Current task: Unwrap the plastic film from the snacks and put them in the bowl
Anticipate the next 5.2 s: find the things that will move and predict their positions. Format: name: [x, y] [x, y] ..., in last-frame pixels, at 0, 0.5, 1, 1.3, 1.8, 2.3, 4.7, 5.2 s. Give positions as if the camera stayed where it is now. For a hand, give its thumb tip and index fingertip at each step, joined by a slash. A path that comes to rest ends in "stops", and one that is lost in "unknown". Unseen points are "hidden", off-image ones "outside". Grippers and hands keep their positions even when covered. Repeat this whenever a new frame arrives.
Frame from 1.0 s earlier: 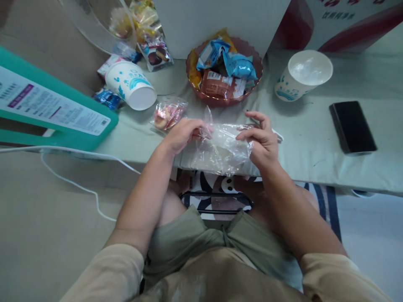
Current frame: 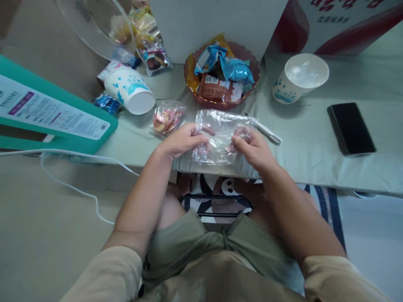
clear plastic film: [220, 138] [218, 147] [231, 137] [225, 124] [345, 37] hidden hidden hidden
white paper cup with teal print: [302, 79] [302, 79] [302, 79] [302, 79] [302, 79] hidden outside outside
red bowl of snacks: [222, 75] [222, 75] [222, 75] [222, 75] [222, 75] [222, 75] outside outside
left hand: [211, 138]/[212, 134] [201, 144]/[204, 143] [232, 142]/[229, 126] [232, 130]/[221, 120] [306, 58]/[327, 56] unknown
right hand: [228, 138]/[234, 138] [231, 145]/[238, 147] [232, 144]/[240, 143] [250, 123]/[236, 128] [274, 104]/[264, 113] [269, 99]/[259, 102] outside unknown

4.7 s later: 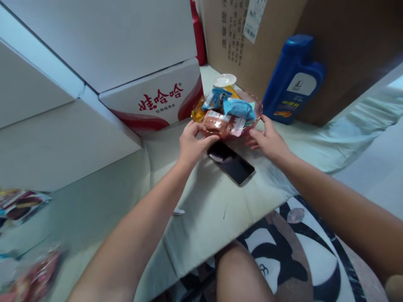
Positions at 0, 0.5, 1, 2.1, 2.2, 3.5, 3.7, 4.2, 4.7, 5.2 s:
red bowl of snacks: [227, 114] [230, 96] [185, 86] hidden hidden hidden hidden hidden hidden hidden
clear plastic bowl: hidden hidden hidden outside outside [120, 178] [147, 170] stops
white paper cup with teal print: outside outside outside outside outside [71, 215] [88, 204] [103, 201] stops
white utility knife: [179, 211] [179, 211] [179, 211] [179, 211] [179, 211] [179, 211] [179, 211] [179, 211] [150, 224] [112, 251]
pink snack packet: [35, 277] [35, 277] [35, 277] [35, 277] [35, 277] [35, 277] [35, 277] [35, 277] [38, 281] [94, 272]

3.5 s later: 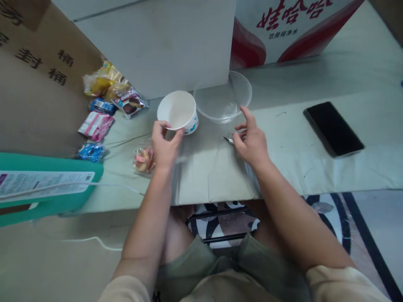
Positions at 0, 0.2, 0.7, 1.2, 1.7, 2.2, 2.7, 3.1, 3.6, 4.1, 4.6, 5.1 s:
clear plastic bowl: [223, 96] [252, 97] stops
white paper cup with teal print: [178, 114] [190, 111] [205, 113] stops
white utility knife: [230, 140] [230, 140] [230, 140] [237, 148] [218, 153] [236, 167] [235, 150] [228, 148] [218, 163] [245, 143] [250, 152] [250, 152]
pink snack packet: [144, 159] [144, 159] [144, 159] [152, 152] [201, 161] [196, 163] [208, 161] [199, 154] [197, 154] [199, 156] [208, 167] [206, 166]
clear plastic film: hidden hidden hidden hidden hidden hidden hidden hidden hidden [191, 146] [190, 168] [193, 168]
left hand: [181, 129]/[168, 128] [193, 129]/[183, 126] [187, 135]/[175, 121] [159, 152]/[151, 142] [197, 160]/[191, 144] [195, 148]/[186, 143] [212, 173]/[207, 157] [201, 155]/[199, 151] [198, 153]/[195, 153] [189, 147]/[177, 139] [175, 161]/[175, 164] [185, 149]/[182, 154]
right hand: [237, 135]/[238, 111] [240, 131]/[237, 116] [257, 145]/[258, 130] [244, 154]/[242, 150] [208, 169]/[221, 162] [211, 178]/[226, 172] [214, 159]/[227, 161] [223, 156]/[229, 159] [222, 167]/[231, 181] [250, 149]/[250, 143] [233, 161]/[226, 159] [216, 175]/[216, 171]

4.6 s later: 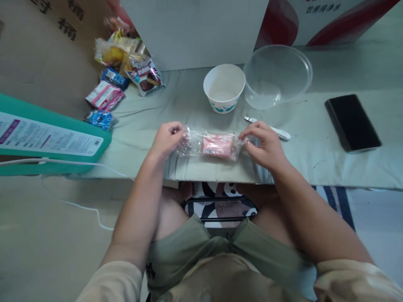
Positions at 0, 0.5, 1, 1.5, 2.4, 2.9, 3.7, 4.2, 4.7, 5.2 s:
pink snack packet: [218, 145] [216, 144] [216, 149] [233, 154] [274, 84] stops
clear plastic film: [200, 143] [203, 143] [208, 147] [207, 145] [200, 156] [203, 156] [208, 155] [208, 149] [209, 151] [207, 156]
left hand: [185, 134]/[185, 137] [197, 122]/[193, 129] [199, 114]/[195, 125] [183, 113]/[183, 120] [167, 131]/[170, 146] [162, 124]/[163, 142] [171, 113]/[168, 126] [179, 116]/[176, 127] [177, 117]/[175, 129] [179, 120]/[175, 131]
right hand: [245, 141]/[238, 138] [227, 152]/[227, 148] [219, 155]/[212, 138] [229, 153]/[235, 144] [233, 136]/[233, 134] [232, 132]/[230, 132] [243, 124]/[239, 135] [237, 136]/[248, 104] [244, 126]/[244, 120] [264, 112]/[257, 115]

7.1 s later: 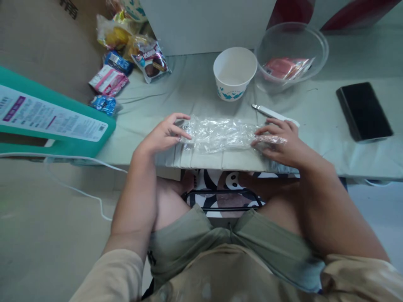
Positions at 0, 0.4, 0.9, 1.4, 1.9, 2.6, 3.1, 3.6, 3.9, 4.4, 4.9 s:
clear plastic film: [224, 135] [220, 140] [222, 148] [228, 141] [231, 118] [234, 153] [232, 133] [231, 140] [230, 132] [239, 129] [238, 108]
left hand: [183, 141]/[188, 138] [191, 120]/[186, 111] [211, 140]/[205, 128] [183, 101]/[188, 106] [220, 130]/[218, 114] [226, 136]/[217, 139] [221, 123]/[220, 118] [211, 117]/[209, 135] [207, 121]/[206, 117] [242, 123]/[232, 116] [235, 75]/[241, 65]
right hand: [259, 149]/[253, 147] [254, 144]/[250, 146] [232, 148]/[230, 121] [230, 137]/[240, 139] [251, 124]/[257, 101] [245, 134]/[246, 136] [242, 132]/[246, 132] [261, 122]/[246, 134] [240, 137]/[242, 125] [254, 128]/[243, 132] [248, 115]/[243, 119]

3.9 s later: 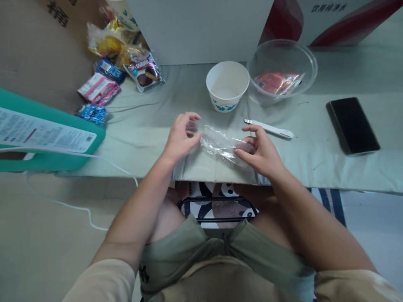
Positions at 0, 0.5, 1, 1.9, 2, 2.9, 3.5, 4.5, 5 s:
white utility knife: [269, 128] [269, 128] [269, 128] [269, 128] [269, 128] [269, 128] [269, 128] [219, 137] [254, 133]
clear plastic film: [224, 145] [232, 145] [231, 123] [230, 87] stops
white and brown chocolate snack packet: [144, 72] [144, 72] [144, 72] [149, 68] [151, 71] [173, 108] [203, 139] [205, 128] [212, 139]
film-wrapped yellow and red snack: [130, 56] [130, 56] [130, 56] hidden hidden [164, 92] [164, 96] stops
left hand: [200, 134]/[199, 129] [234, 140]/[225, 131] [228, 88]/[234, 80] [163, 77]/[145, 56] unknown
right hand: [234, 151]/[236, 138] [246, 147]/[236, 147] [241, 130]/[236, 133] [223, 137]/[218, 140] [222, 137]/[217, 139] [218, 144]/[213, 147] [210, 146]/[213, 132] [224, 145]/[224, 154] [251, 134]/[250, 124]

